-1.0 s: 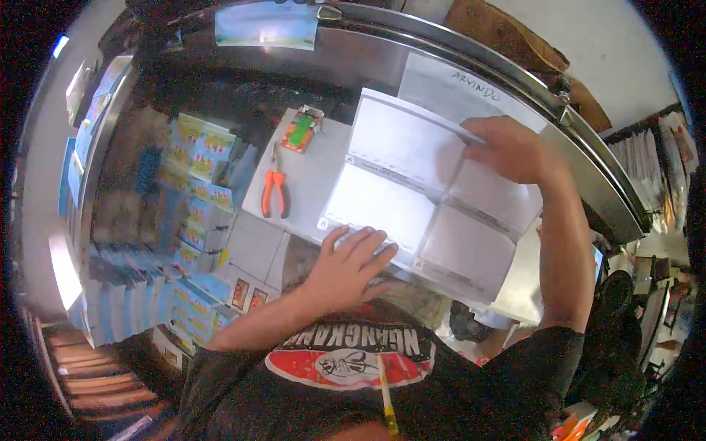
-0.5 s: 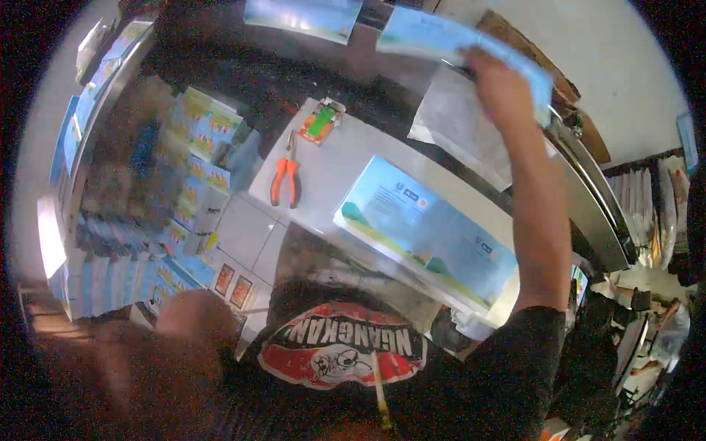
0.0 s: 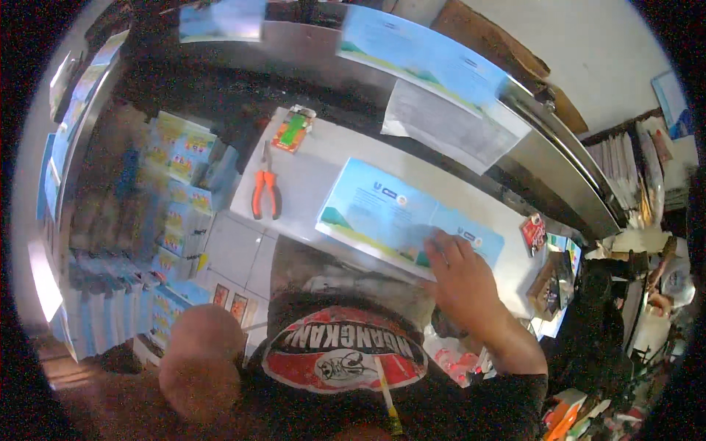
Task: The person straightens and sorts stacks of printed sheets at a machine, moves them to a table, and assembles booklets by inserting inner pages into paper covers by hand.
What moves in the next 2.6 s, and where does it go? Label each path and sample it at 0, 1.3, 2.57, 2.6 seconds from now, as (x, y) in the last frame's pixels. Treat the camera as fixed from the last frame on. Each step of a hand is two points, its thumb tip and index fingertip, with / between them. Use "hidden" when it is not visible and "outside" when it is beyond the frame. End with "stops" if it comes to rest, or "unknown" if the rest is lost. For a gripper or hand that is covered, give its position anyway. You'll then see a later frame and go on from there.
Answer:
blue-covered booklet with white pages: (408, 223) (398, 223) (426, 218) (424, 217)
left hand: outside (368, 298)/(372, 259) (386, 290)/(395, 255) (386, 289)/(395, 255)
right hand: (423, 283)/(430, 243) (410, 177)/(415, 147) (452, 164)/(446, 153) (451, 162)/(444, 152)

